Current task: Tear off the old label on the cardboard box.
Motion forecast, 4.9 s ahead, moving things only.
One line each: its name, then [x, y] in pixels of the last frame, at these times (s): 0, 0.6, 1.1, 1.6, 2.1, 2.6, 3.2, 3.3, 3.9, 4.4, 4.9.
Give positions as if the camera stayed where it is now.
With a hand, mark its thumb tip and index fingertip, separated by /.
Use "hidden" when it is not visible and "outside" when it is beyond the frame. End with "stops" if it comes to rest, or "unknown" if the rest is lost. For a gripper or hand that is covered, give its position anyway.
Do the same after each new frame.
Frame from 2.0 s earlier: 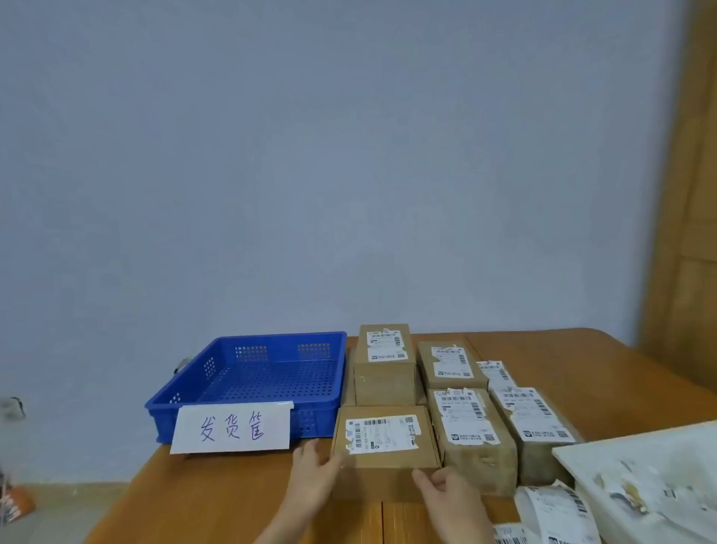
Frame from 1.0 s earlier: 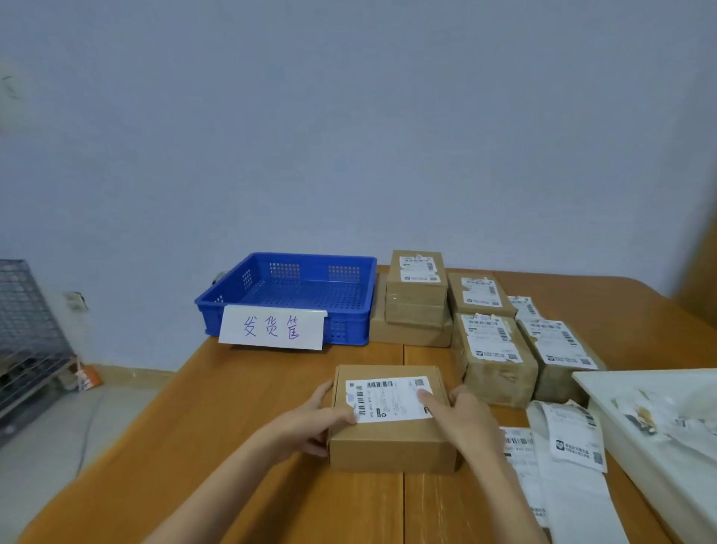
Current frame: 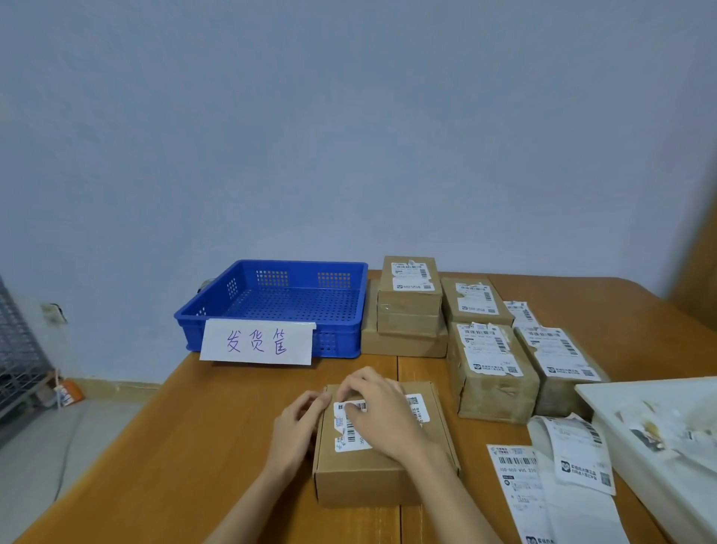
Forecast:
right hand: [345, 399]/[334, 398] [339, 400]/[336, 402] [341, 401]/[339, 406] [343, 404]/[338, 405] [346, 401]/[341, 409] [347, 409]/[340, 413] [351, 406]/[344, 412] [350, 404]/[339, 399] [334, 428]/[340, 433] [333, 431]/[335, 438] [341, 422]/[345, 427]

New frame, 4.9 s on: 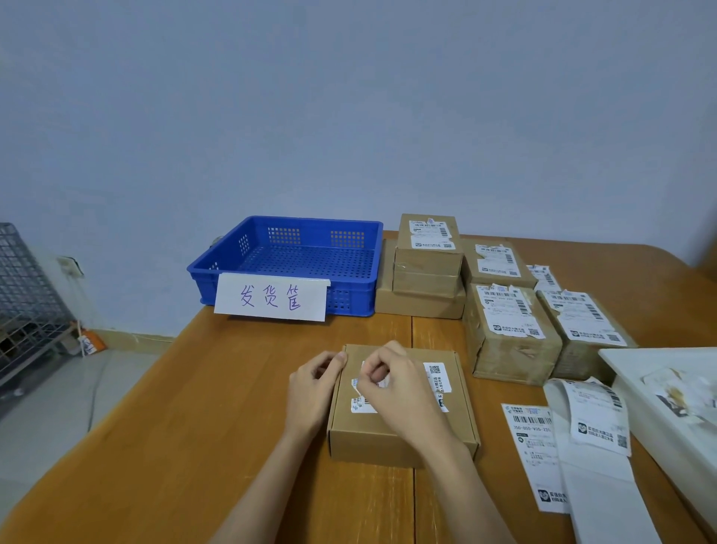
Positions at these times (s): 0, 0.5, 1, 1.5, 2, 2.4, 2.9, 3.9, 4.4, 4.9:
right hand: [357, 376]/[361, 381] [358, 381]/[363, 391] [365, 376]/[374, 396] [349, 404]/[367, 409] [366, 395]/[366, 396] [354, 404]/[359, 408] [358, 401]/[371, 410] [368, 358]/[361, 362] [370, 362]/[362, 364] [381, 361]/[367, 367]

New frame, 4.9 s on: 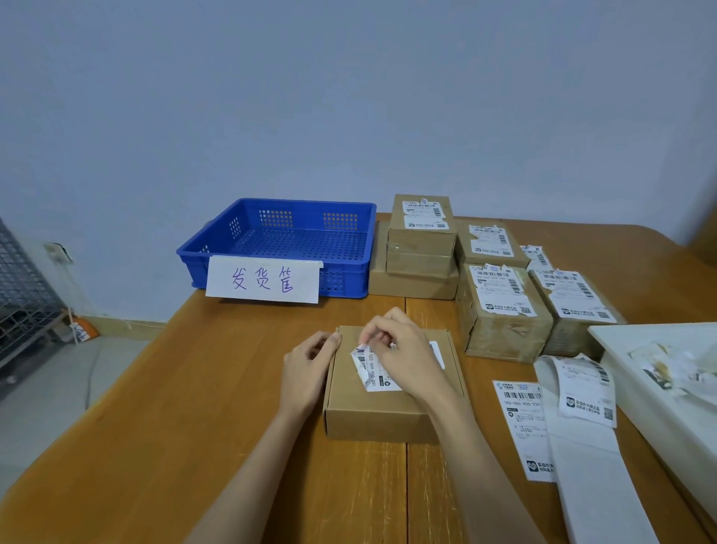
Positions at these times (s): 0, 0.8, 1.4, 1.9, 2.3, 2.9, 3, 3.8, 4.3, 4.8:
right hand: [374, 340]/[361, 346] [388, 325]/[382, 335] [376, 337]/[373, 343] [372, 344]/[369, 346] [375, 343]/[371, 348] [364, 349]/[367, 351] [367, 345]/[367, 351] [396, 337]/[375, 319] [385, 339]/[383, 344] [411, 340]/[396, 313]

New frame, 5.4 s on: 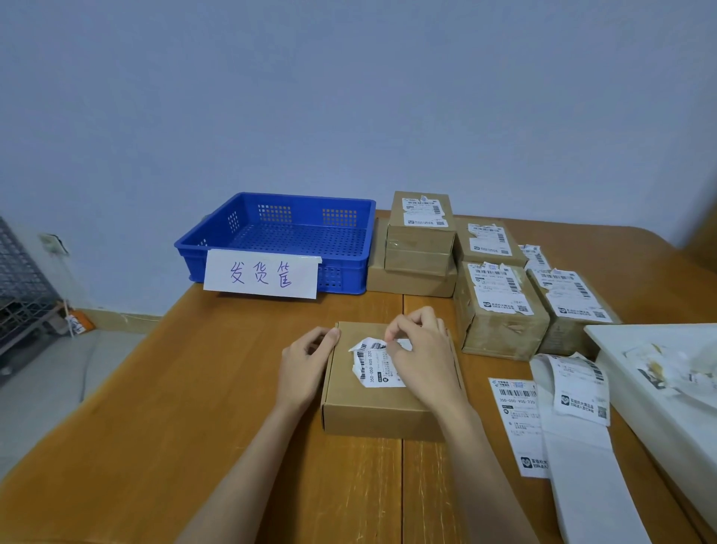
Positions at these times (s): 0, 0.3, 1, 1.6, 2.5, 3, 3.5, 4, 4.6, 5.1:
right hand: [390, 338]/[384, 343] [384, 335]/[376, 307] [377, 341]/[374, 343] [383, 339]/[374, 340] [348, 346]/[368, 370] [384, 335]/[397, 366] [334, 374]/[373, 380] [364, 360]/[377, 375] [362, 361]/[377, 372] [353, 347]/[380, 355]

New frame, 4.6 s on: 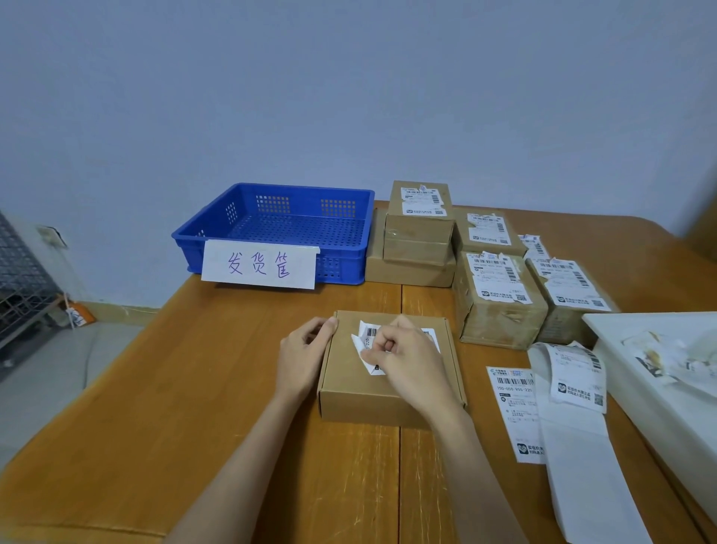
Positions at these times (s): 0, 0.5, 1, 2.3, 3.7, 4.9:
right hand: [360, 349]/[375, 361] [350, 336]/[378, 343] [369, 336]/[384, 354] [415, 317]/[398, 303] [398, 326]/[386, 328] [405, 328]/[395, 319]

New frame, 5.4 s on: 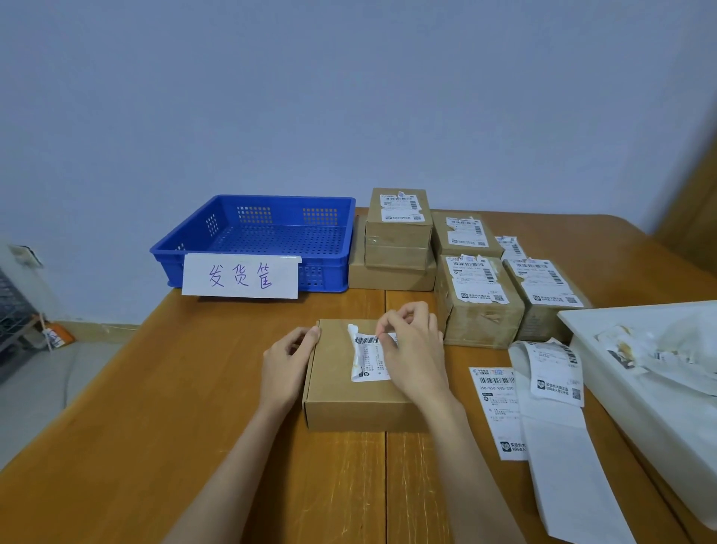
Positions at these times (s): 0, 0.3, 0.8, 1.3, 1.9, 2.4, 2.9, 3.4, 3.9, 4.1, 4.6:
right hand: [382, 330]/[378, 333] [399, 325]/[385, 320] [387, 333]/[382, 337] [402, 332]/[388, 323] [413, 328]/[400, 324] [408, 330]/[400, 329] [415, 332]/[407, 322] [412, 332]/[403, 323] [412, 340]/[403, 326] [410, 337]/[410, 316] [414, 332]/[411, 333]

